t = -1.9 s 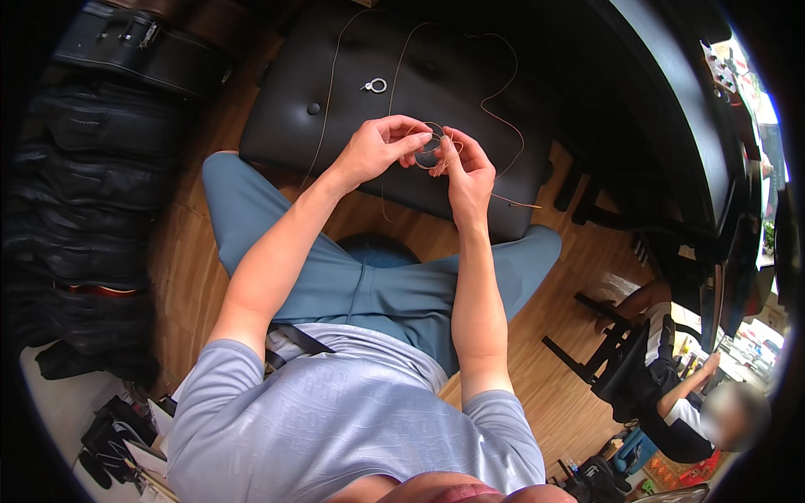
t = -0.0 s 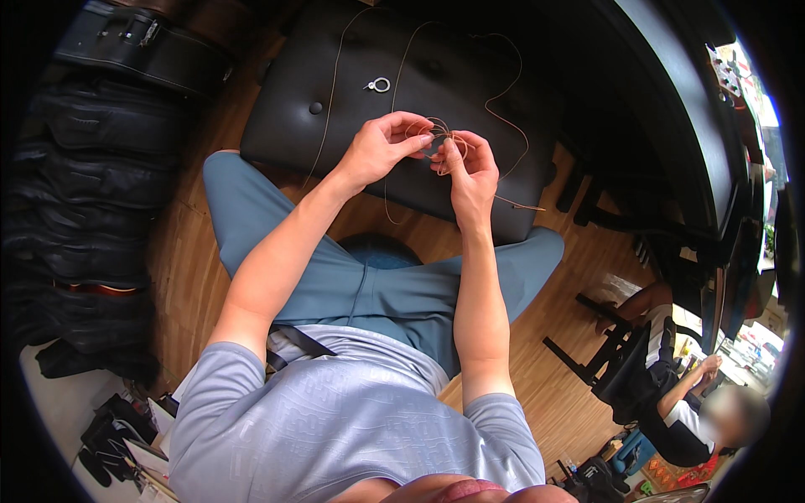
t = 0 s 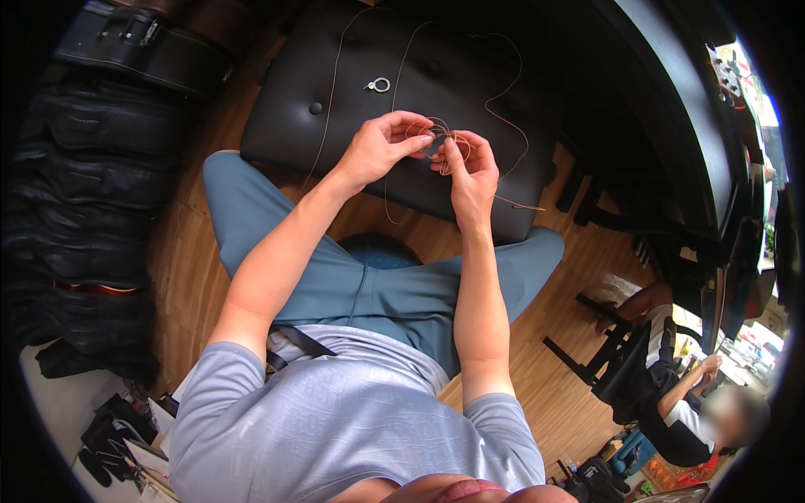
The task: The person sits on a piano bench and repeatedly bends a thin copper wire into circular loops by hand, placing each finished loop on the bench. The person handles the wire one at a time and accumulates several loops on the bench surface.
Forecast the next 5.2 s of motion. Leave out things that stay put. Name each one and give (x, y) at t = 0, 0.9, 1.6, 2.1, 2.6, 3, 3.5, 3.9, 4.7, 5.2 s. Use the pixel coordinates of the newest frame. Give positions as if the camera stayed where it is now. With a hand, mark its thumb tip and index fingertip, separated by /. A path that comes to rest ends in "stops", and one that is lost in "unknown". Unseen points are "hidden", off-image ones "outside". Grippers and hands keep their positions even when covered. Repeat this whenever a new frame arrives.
thin copper wire: (440, 141) (434, 141) (429, 142) (425, 134) (454, 121) (457, 123) (459, 128) (458, 133) (459, 132) (461, 140)
right hand: (450, 143)/(452, 131) (461, 137)/(460, 134) (456, 142)/(459, 126) (440, 152)/(441, 127) (455, 146)/(465, 141) (449, 147)/(457, 128) (446, 156)/(453, 153) (429, 167)/(449, 153) (466, 141)/(452, 153) (460, 139)/(443, 152)

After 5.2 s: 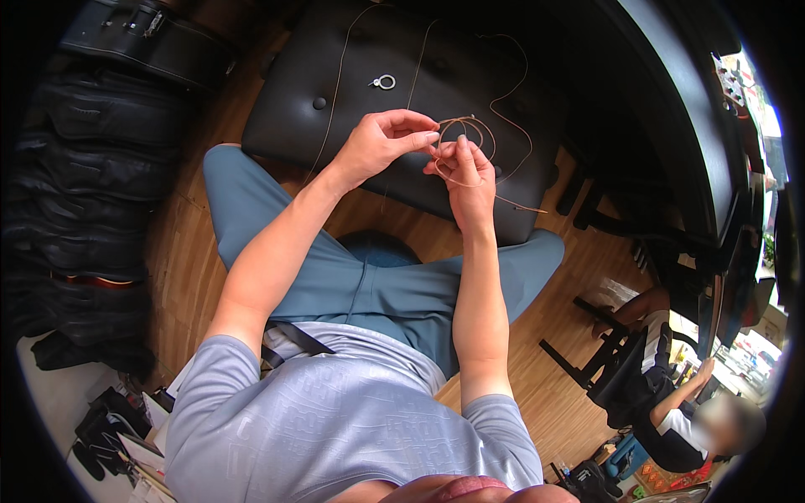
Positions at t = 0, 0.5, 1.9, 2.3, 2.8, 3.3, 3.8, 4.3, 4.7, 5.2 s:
thin copper wire: (465, 141) (475, 129) (435, 132) (414, 150) (383, 224) (327, 209) (400, 93) (388, 114) (304, 123) (261, 75)
left hand: (427, 133)/(434, 124) (419, 129)/(435, 121) (398, 115)/(395, 121) (391, 137)/(377, 147) (345, 210)/(330, 211) (195, 191)/(253, 236) (198, 148)/(207, 142) (158, 151)/(162, 145) (85, 197)/(93, 187) (61, 298)/(81, 296)
right hand: (464, 139)/(447, 152) (466, 144)/(454, 131) (423, 187)/(428, 151) (428, 197)/(425, 158) (401, 170)/(354, 153) (585, 8)/(556, 29) (707, 118)/(692, 120) (668, 171)/(654, 177) (559, 82)/(553, 88) outside

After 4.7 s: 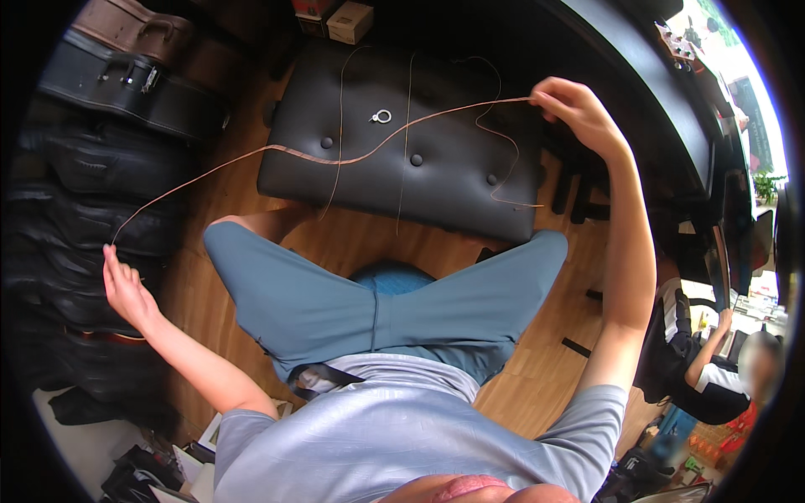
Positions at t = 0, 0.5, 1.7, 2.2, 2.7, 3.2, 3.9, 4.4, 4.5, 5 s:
thin copper wire: (330, 162) (286, 123) (371, 141) (306, 134) (275, 184) (276, 198) (271, 213) (281, 174) (285, 172) (307, 148)
thin copper wire: (341, 130) (341, 130) (341, 130) (341, 130) (341, 130) (341, 130) (341, 130) (341, 130) (344, 128) (391, 112)
left hand: (108, 250)/(113, 241) (93, 344)/(115, 343) (363, 257)/(362, 248) (369, 248)/(371, 234) (375, 243)/(377, 231) (376, 242)/(372, 232) (282, 154)/(278, 146) (285, 103)/(290, 100) (291, 94)/(296, 90) (313, 73)/(322, 68)
right hand: (536, 92)/(532, 98) (435, 26)/(439, 25) (389, 53)/(389, 53) (398, 26)/(399, 16) (427, 194)/(426, 176) (360, 198)/(364, 194) (327, 216)/(332, 211) (342, 161)/(343, 153) (335, 158)/(341, 145) (388, 137)/(387, 117)

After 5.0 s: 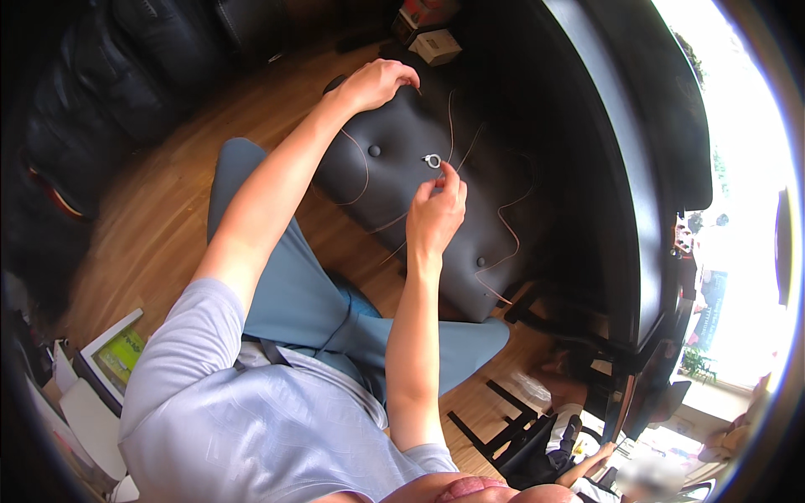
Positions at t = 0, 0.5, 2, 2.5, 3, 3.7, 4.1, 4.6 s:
thin copper wire: (352, 138) (408, 118) (393, 91) (309, 151) (287, 161) (432, 117) (409, 126) (385, 140)
thin copper wire: (449, 163) (434, 179) stops
left hand: (405, 81)/(415, 82) (432, 74)/(437, 77) (414, 34)/(416, 46) (311, 51)/(318, 63) (302, 37)/(328, 25) (449, 26)/(447, 18) (437, 64)/(439, 61) (428, 90)/(435, 72)
right hand: (434, 182)/(443, 165) (423, 206)/(441, 189) (369, 130)/(397, 120) (329, 141)/(371, 110) (311, 168)/(307, 167) (340, 200)/(331, 190) (334, 202)/(327, 195) (321, 210)/(329, 202)

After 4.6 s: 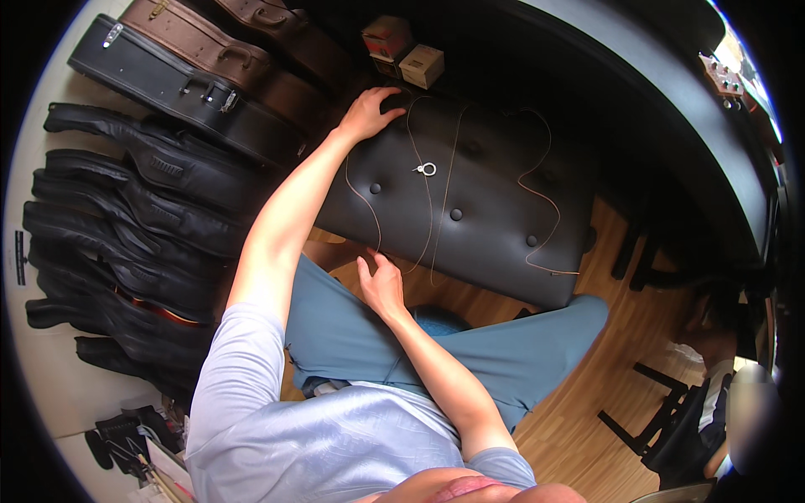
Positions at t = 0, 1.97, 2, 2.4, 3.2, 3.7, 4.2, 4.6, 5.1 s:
thin copper wire: (350, 182) (342, 168) stops
small silver ring tool: (426, 170) (426, 170) (426, 170) (425, 169) (390, 176) (393, 177) (414, 146) outside outside
left hand: (401, 111)/(398, 92) (381, 167)/(379, 161) (391, 171)/(389, 164) (423, 181)/(422, 170) (395, 177)/(393, 167) (397, 179)/(399, 167) (419, 153)/(420, 134) (578, 9)/outside outside
right hand: (361, 259)/(371, 249) (609, 233)/(590, 234) (610, 234)/(590, 235) (610, 237)/(589, 236) (612, 243)/(591, 239) (612, 243)/(591, 239) (610, 238)/(589, 238) stops

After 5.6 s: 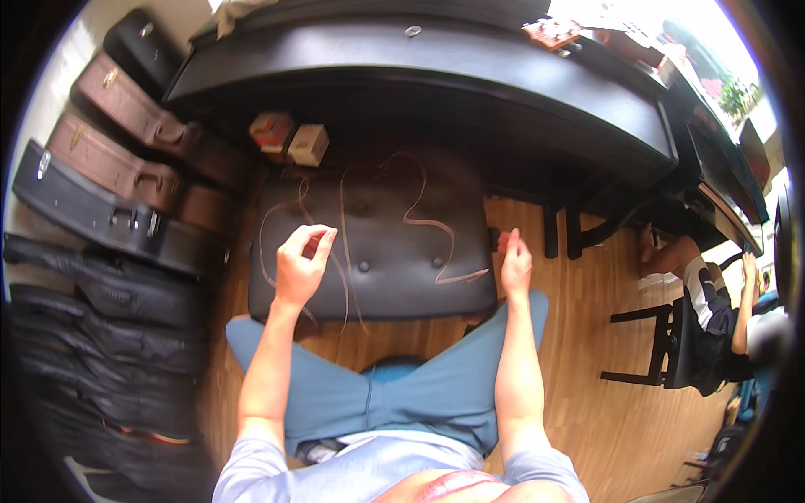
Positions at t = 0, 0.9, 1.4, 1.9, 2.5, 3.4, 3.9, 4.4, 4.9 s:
wavy copper wire: (426, 223) (422, 229) (411, 243) (411, 242) (438, 245) (430, 247) (440, 251) (443, 285) (442, 325)
left hand: (334, 233)/(332, 231) (409, 319)/(407, 306) (419, 328)/(418, 320) (398, 307)/(396, 295) (420, 275)/(416, 249) (427, 264)/(440, 256) (427, 259)/(437, 251) (445, 292)/(447, 291) (450, 307)/(453, 303)
right hand: (513, 232)/(503, 236) (462, 253)/(438, 275) (430, 271)/(423, 260) (431, 271)/(428, 255) (454, 267)/(445, 277) (445, 270)/(423, 282) (475, 276)/(463, 290) (427, 283)/(425, 273) (435, 298)/(440, 294)

